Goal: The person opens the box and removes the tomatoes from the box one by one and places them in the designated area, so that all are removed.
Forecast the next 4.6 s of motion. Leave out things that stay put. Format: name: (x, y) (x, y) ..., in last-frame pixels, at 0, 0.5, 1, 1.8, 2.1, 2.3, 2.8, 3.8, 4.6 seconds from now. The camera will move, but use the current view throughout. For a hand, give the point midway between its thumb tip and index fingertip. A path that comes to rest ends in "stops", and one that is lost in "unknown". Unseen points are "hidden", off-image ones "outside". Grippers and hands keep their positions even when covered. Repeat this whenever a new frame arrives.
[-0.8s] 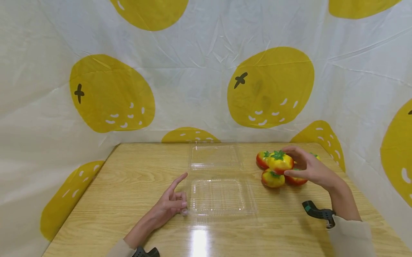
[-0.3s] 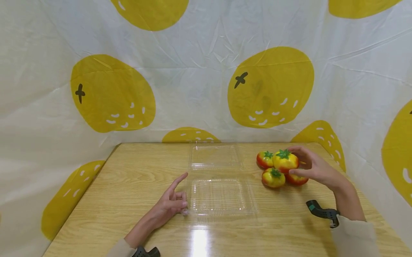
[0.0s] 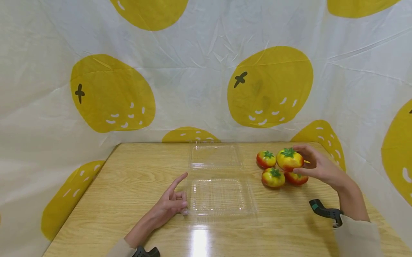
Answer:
yellow-red tomato with green stem: (290, 160) (295, 159) (301, 159) (312, 160) (317, 161) (320, 162) (324, 165) (324, 172) (320, 175)
right hand: (298, 161) (304, 161) (310, 160) (320, 158) (323, 159) (325, 160) (330, 163) (329, 171) (324, 174)

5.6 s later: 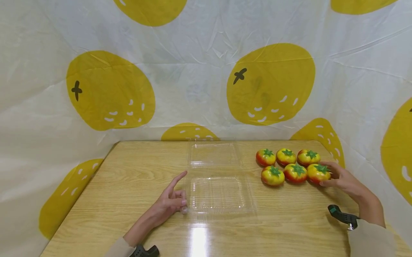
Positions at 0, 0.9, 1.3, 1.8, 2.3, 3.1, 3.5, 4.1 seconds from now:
right hand: (326, 173) (326, 173) (326, 174) (325, 173) (325, 172) (325, 168) (328, 164) (327, 157)

